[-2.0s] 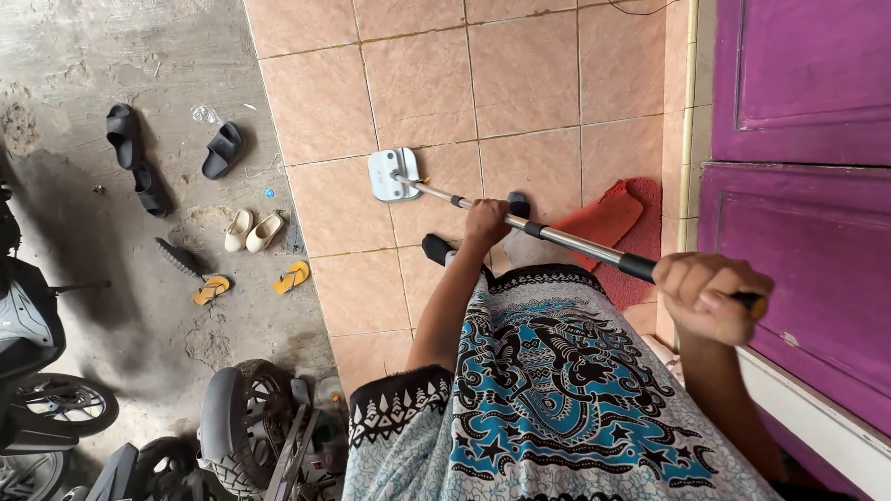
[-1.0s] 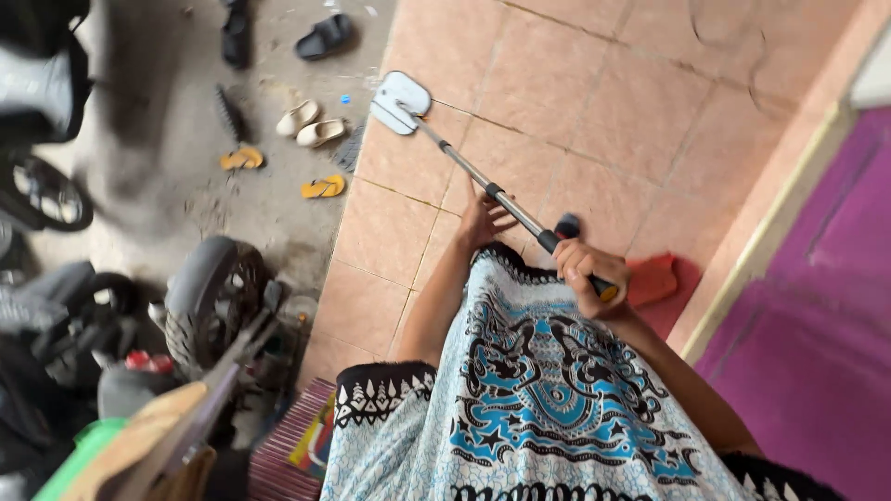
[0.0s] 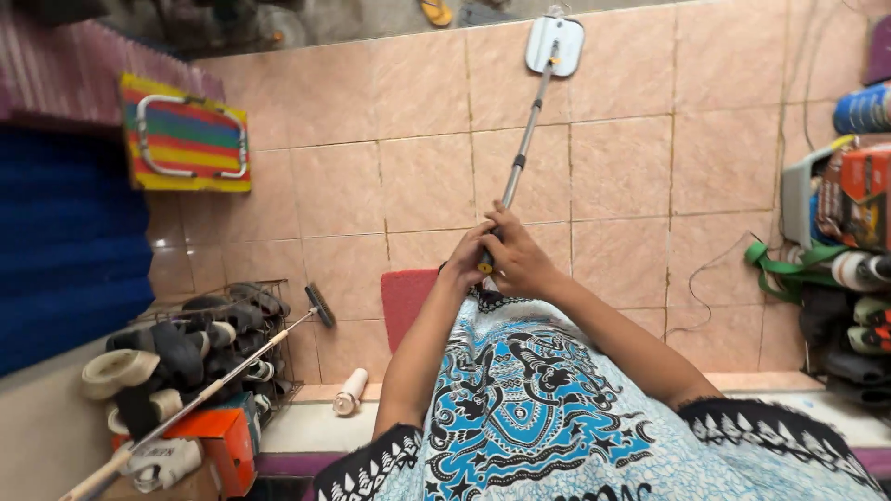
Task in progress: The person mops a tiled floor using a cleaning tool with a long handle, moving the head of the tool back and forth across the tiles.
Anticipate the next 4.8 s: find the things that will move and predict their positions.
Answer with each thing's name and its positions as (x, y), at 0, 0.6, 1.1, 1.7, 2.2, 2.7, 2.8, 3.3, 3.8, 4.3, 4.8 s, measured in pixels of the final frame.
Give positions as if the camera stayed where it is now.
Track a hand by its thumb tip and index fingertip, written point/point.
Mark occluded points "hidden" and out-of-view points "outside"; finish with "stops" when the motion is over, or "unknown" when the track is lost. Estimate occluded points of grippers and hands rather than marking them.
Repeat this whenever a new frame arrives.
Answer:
flat mop with white head and long metal handle: (529, 132) (482, 165) (429, 230) (446, 217) (484, 142) (523, 144) (526, 146) (508, 236) (474, 340) (487, 259) (493, 245)
left hand: (488, 220)/(507, 223) (442, 285)/(429, 264) (357, 369)/(357, 337) (373, 365)/(377, 334) (442, 263)/(430, 244) (513, 287)/(492, 273) (524, 287)/(507, 271) (515, 402)/(495, 381) outside/(465, 478) (493, 412)/(476, 397) (530, 398)/(494, 362)
right hand: (492, 271)/(483, 244) (497, 255)/(505, 234) (448, 253)/(440, 259) (450, 247)/(451, 247) (536, 211)/(533, 207) (554, 191)/(551, 189) (547, 188)/(546, 185) (503, 249)/(511, 231) (495, 303)/(492, 291) (490, 247)/(494, 242) (504, 242)/(495, 244)

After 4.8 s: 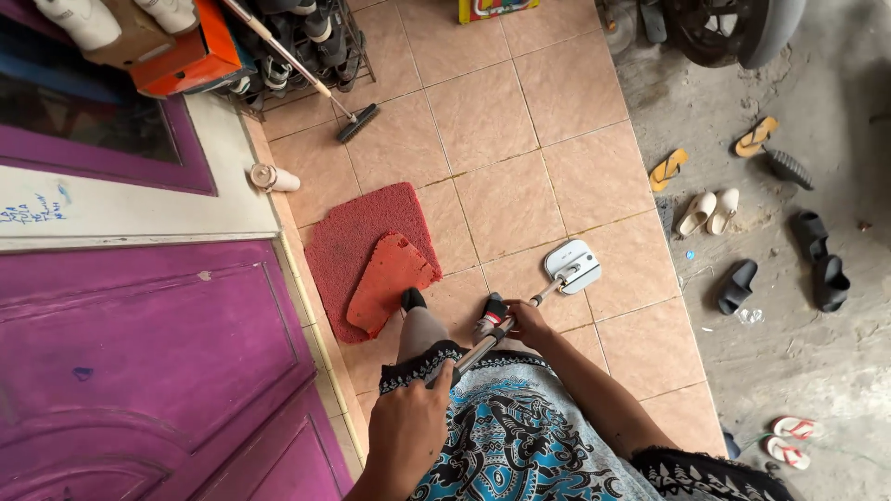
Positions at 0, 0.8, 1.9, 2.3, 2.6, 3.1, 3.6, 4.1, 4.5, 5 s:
flat mop with white head and long metal handle: (528, 309) (426, 230) (586, 208) (561, 220) (468, 213) (482, 221) (549, 213) (494, 212) (562, 211) (603, 241)
left hand: (434, 405)/(450, 356) (285, 270)/(307, 254) (484, 222)/(487, 218) (443, 243)/(452, 234) (324, 247)/(339, 230) (376, 262)/(382, 252) (447, 232)/(455, 223) (345, 248)/(361, 225) (446, 252)/(453, 228) (500, 302)/(500, 277)
right hand: (508, 310)/(500, 300) (425, 241)/(426, 248) (517, 295)/(518, 290) (507, 292)/(491, 290) (485, 269)/(471, 274) (459, 242)/(439, 264) (507, 285)/(501, 287) (506, 273)/(507, 272) (529, 283)/(527, 283) (558, 299)/(557, 298)

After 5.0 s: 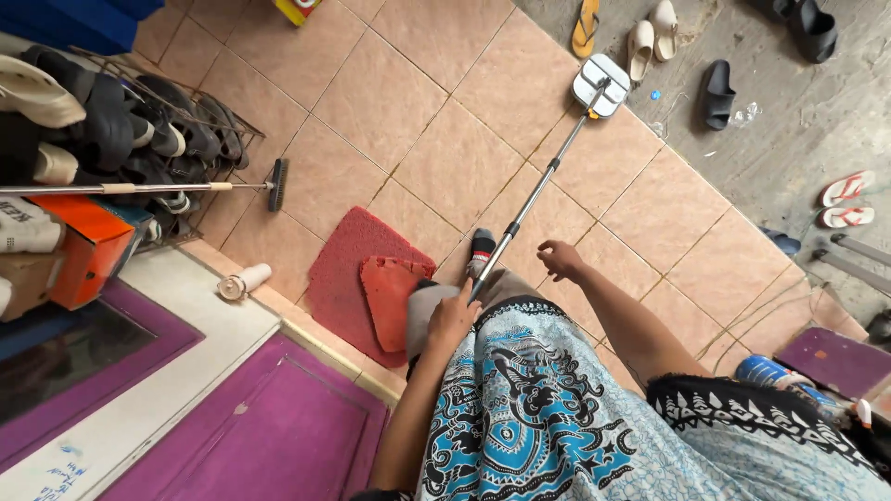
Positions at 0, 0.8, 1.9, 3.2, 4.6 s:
flat mop with white head and long metal handle: (540, 186) (471, 338) (545, 270) outside (582, 461)
left hand: (481, 301)/(470, 276) outside/(409, 467) (496, 403)/(488, 391) outside outside
right hand: (538, 251)/(538, 247) (460, 384)/(441, 369) (553, 305)/(533, 284) (529, 471)/(537, 474) (556, 437)/(562, 438)

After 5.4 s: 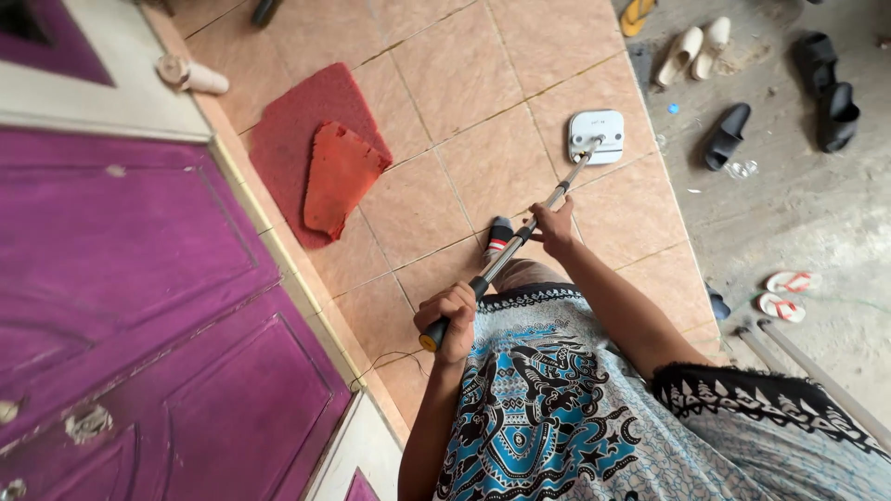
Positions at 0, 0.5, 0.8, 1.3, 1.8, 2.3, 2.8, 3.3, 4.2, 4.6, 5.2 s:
flat mop with white head and long metal handle: (550, 202) (590, 178) (548, 200) (423, 279) (390, 288) (507, 189) (444, 239) (334, 326) (429, 250) (517, 193) (523, 192)
left hand: (467, 307)/(460, 321) (530, 283)/(514, 286) (470, 307)/(455, 282) (316, 406)/(309, 381) (303, 398)/(304, 374) (420, 270)/(415, 254) (349, 322)/(348, 299) (199, 476)/(208, 438) (332, 325)/(331, 306) (425, 270)/(422, 253) (430, 273)/(416, 268)
right hand: (532, 209)/(565, 196) (569, 183)/(555, 186) (526, 205)/(519, 209) (416, 279)/(415, 287) (459, 279)/(453, 282) (534, 308)/(528, 307) (481, 284)/(496, 274) (311, 340)/(330, 339) (464, 288)/(467, 281) (507, 253)/(508, 249) (517, 281)/(520, 277)

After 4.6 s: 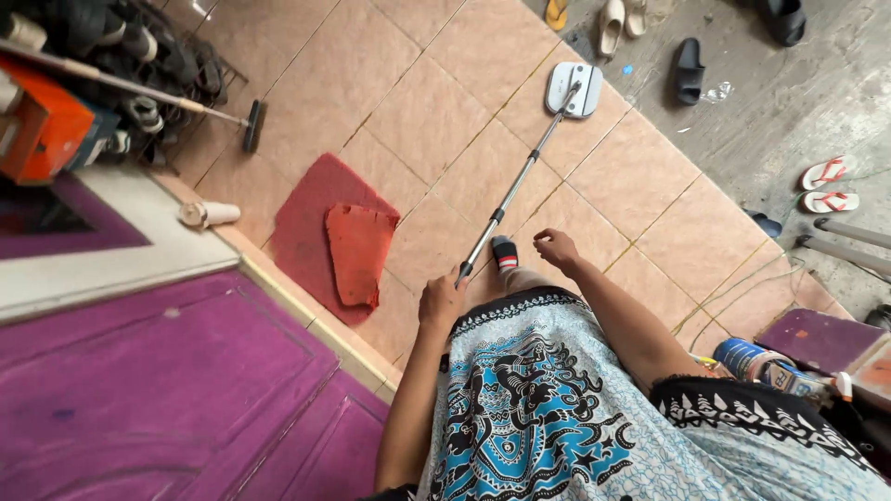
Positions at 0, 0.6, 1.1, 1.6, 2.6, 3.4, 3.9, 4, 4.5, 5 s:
flat mop with white head and long metal handle: (521, 177) (525, 176) (474, 303) (433, 391) (469, 355) (538, 174) (566, 128) (561, 145) (488, 267) (501, 344)
left hand: (467, 278)/(458, 266) (472, 282)/(457, 284) (426, 419)/(421, 383) outside/(375, 489) (432, 478)/(424, 449) (483, 279)/(479, 262) (496, 243)/(505, 220) (488, 261)/(497, 236) (429, 403)/(435, 371) (430, 474)/(430, 446)
right hand: (535, 240)/(534, 237) (555, 263)/(556, 259) (509, 331)/(509, 325) (493, 365)/(495, 358) (530, 371)/(531, 365) (586, 291)/(582, 285) (595, 256)/(592, 248) (584, 254)/(580, 248) (475, 288)/(463, 267) (486, 359)/(487, 355)

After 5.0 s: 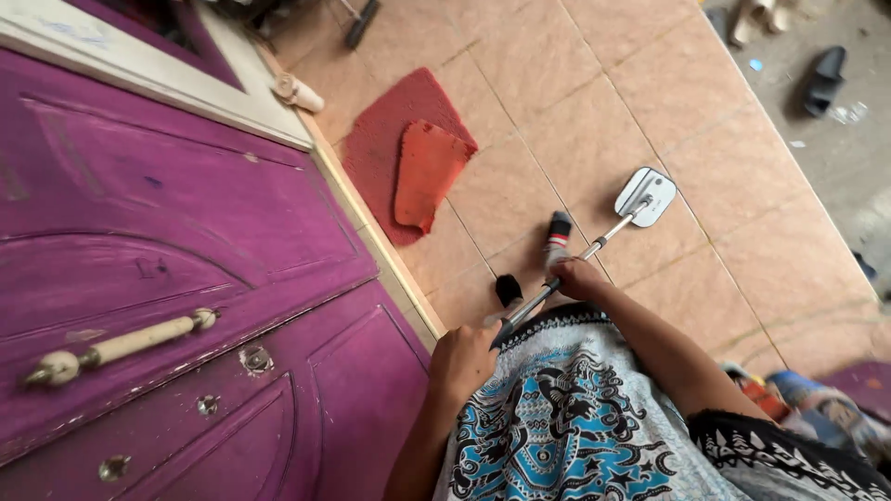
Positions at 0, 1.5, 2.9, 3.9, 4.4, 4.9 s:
flat mop with white head and long metal handle: (585, 256) (727, 230) (709, 226) (647, 273) (640, 287) (767, 181)
left hand: (494, 347)/(497, 322) (641, 350)/(614, 343) (657, 350)/(630, 330) (569, 379)/(560, 346) (554, 424)/(543, 385) (666, 288)/(651, 263)
right hand: (549, 286)/(550, 282) (690, 270)/(678, 276) (690, 264)/(678, 262) (631, 306)/(615, 308) (596, 291)/(580, 303) (691, 274)/(676, 277)

